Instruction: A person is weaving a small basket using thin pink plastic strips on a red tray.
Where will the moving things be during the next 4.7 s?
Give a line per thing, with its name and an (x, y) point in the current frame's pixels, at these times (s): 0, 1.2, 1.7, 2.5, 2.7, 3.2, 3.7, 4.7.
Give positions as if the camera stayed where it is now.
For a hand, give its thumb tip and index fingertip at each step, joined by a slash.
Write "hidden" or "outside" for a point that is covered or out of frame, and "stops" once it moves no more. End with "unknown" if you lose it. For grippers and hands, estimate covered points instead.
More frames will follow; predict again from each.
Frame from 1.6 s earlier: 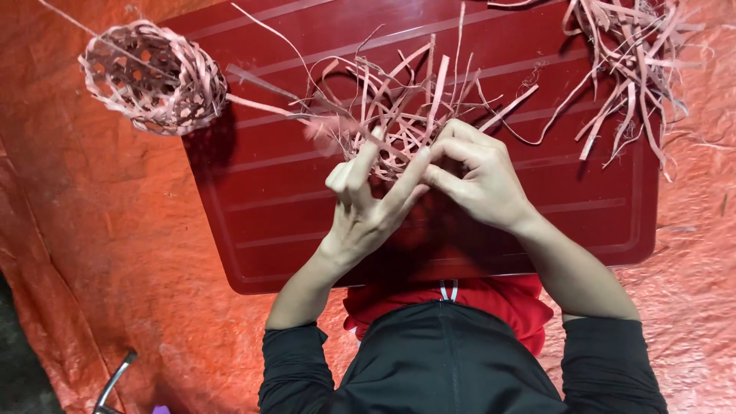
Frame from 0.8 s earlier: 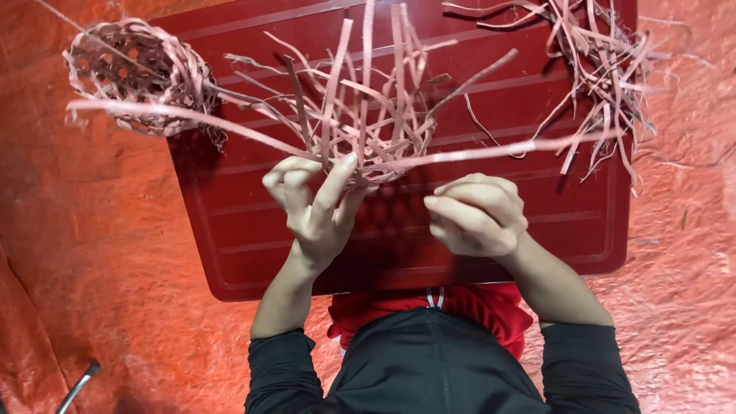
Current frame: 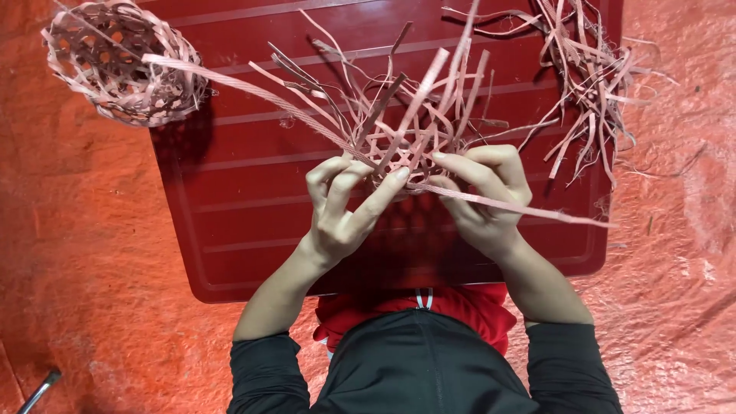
partly woven pink strip basket: (405, 154) (391, 150) (387, 150) (373, 150) (384, 140) (379, 138) (400, 160) (403, 152)
left hand: (398, 192)/(405, 174) (393, 182)/(408, 173) (393, 176)/(400, 172) (371, 174)/(379, 161) (370, 158)/(372, 153) (368, 162)/(366, 162) (381, 174)/(383, 170) (398, 178)/(402, 162)
right hand: (432, 172)/(436, 156) (410, 171)/(406, 171) (407, 173)/(402, 171) (466, 207)/(447, 210) (499, 171)/(447, 171) (433, 186)/(431, 177) (425, 170)/(430, 163) (427, 160)/(436, 157)

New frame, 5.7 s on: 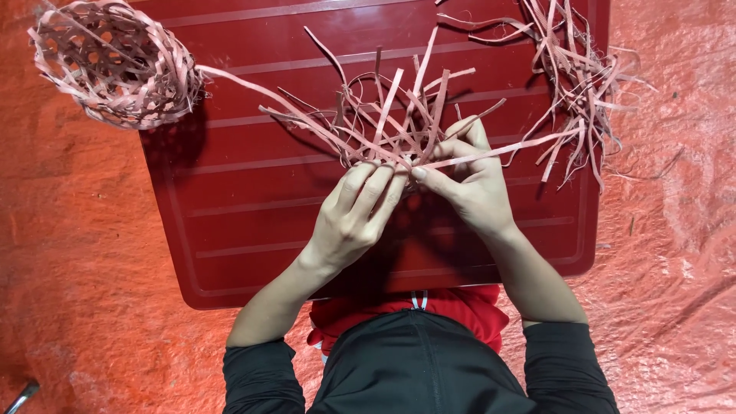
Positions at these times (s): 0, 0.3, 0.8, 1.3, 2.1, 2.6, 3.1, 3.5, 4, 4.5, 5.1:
partly woven pink strip basket: (397, 153) (393, 153) (382, 155) (380, 160) (373, 164) (373, 161) (372, 160) (377, 160) (378, 156) (386, 151) (376, 152)
left hand: (394, 180)/(405, 169) (396, 182)/(406, 173) (380, 184)/(387, 167) (380, 188)/(377, 163) (391, 199)/(388, 176) (395, 191)/(392, 185) (386, 188)/(377, 193) (392, 194)/(411, 177) (405, 198)/(400, 169) (394, 188)/(402, 168) (370, 173)/(400, 155)
right hand: (416, 170)/(426, 161) (409, 174)/(421, 162) (400, 180)/(412, 168) (393, 188)/(404, 178) (392, 194)/(399, 184) (386, 198)/(393, 186) (387, 195)/(394, 182) (408, 196)/(408, 167) (395, 184)/(405, 171) (428, 143)/(420, 166) (416, 158)/(410, 148)

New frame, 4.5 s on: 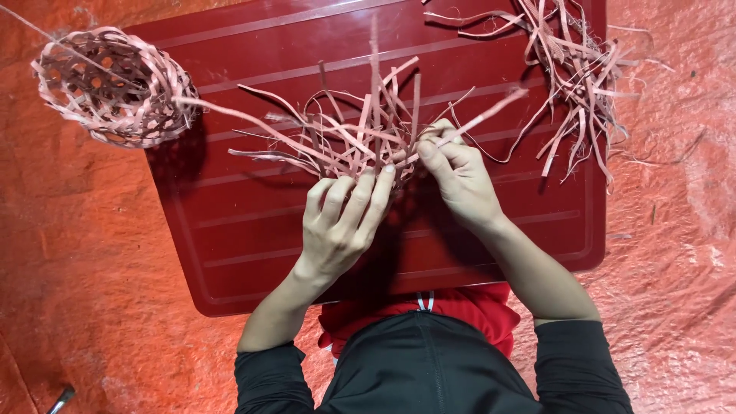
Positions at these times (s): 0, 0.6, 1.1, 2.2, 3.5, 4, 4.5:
left hand: (383, 189)/(390, 169) (358, 176)/(387, 156) (369, 188)/(388, 169) (374, 182)/(396, 163) (385, 183)/(388, 164) (384, 184)/(378, 175) (373, 179)/(378, 158)
right hand: (415, 142)/(409, 166) (405, 158)/(399, 148) (420, 159)/(415, 146) (412, 169)/(411, 168) (398, 170)/(402, 166) (396, 175)/(395, 171) (414, 167)/(422, 151)

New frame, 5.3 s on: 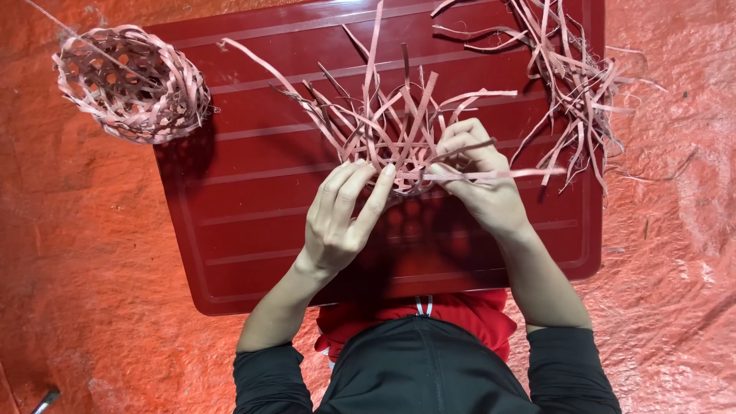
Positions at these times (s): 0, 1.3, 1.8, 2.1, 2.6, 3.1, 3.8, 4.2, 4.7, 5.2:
partly woven pink strip basket: (394, 158) (381, 150) (377, 151) (378, 149) (379, 148) (379, 151) (388, 151) (382, 152) (384, 153) (371, 147)
left hand: (386, 183)/(395, 167) (372, 181)/(399, 166) (369, 176)/(389, 165) (366, 175)/(386, 164) (376, 185)/(395, 166) (384, 188)/(378, 166) (386, 188)/(392, 175) (398, 196)/(408, 180) (403, 202)/(407, 196) (391, 192)/(397, 184)
right hand: (425, 169)/(428, 162) (428, 161)/(424, 152) (416, 177)/(415, 145) (419, 179)/(413, 154) (425, 173)/(418, 158) (421, 173)/(421, 152) (449, 172)/(438, 166) (438, 189)/(412, 157) (417, 195)/(412, 181) (457, 166)/(451, 166)

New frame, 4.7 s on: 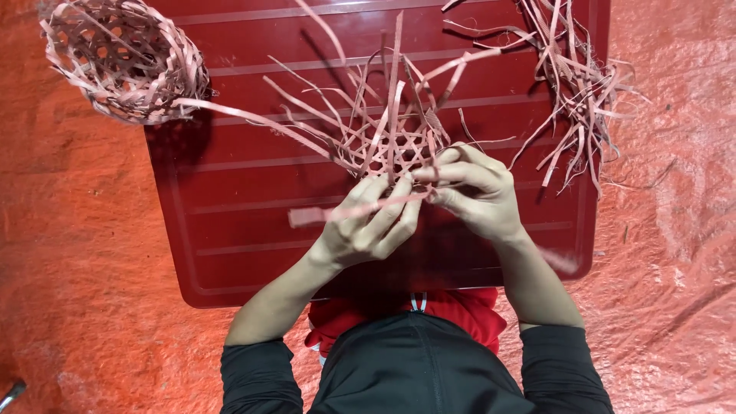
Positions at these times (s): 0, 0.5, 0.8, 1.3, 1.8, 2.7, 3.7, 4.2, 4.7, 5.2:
partly woven pink strip basket: (393, 147) (381, 140) (358, 130) (360, 132) (373, 138) (385, 151) (387, 149) (369, 137) (390, 147) (389, 150)
left hand: (412, 198)/(415, 192) (401, 187)/(407, 179) (378, 163)/(390, 155) (389, 167)/(391, 150) (393, 175)/(402, 157) (409, 195)/(409, 156) (399, 180)/(414, 165) (363, 174)/(324, 143) (363, 187)/(337, 169) (391, 190)/(371, 165)
right hand: (424, 192)/(420, 177) (467, 163)/(459, 163) (442, 161)/(429, 163) (397, 216)/(401, 159) (420, 196)/(416, 182) (431, 178)/(411, 178) (416, 169)/(417, 163) (444, 154)/(471, 115) (423, 172)/(448, 129) (421, 182)/(445, 144)

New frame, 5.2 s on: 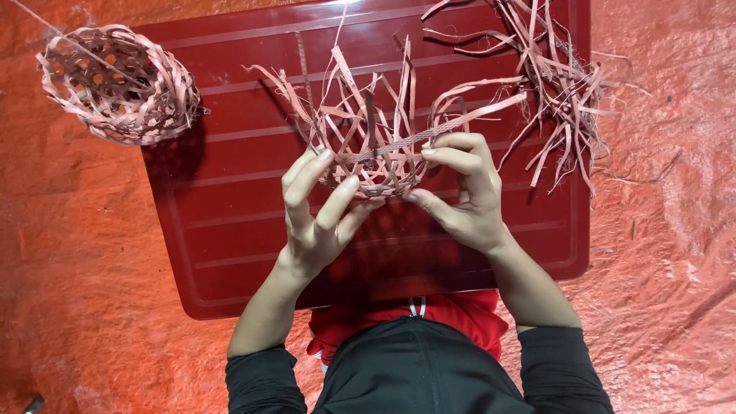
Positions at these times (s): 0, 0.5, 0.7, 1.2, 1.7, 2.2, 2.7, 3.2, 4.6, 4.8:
left hand: (379, 197)/(356, 174) (381, 195)/(367, 174) (375, 198)/(365, 165) (376, 193)/(369, 165) (381, 184)/(399, 174) (384, 187)/(404, 174) (369, 181)/(358, 153) (375, 183)/(360, 155) (388, 199)/(404, 184) (392, 197)/(408, 183)
right hand: (408, 188)/(428, 150) (405, 186)/(399, 180) (407, 184)/(401, 174) (415, 185)/(408, 148) (411, 179)/(415, 184) (404, 178)/(406, 182) (421, 173)/(417, 149) (394, 181)/(408, 149) (409, 190)/(410, 186) (409, 189)/(410, 184)

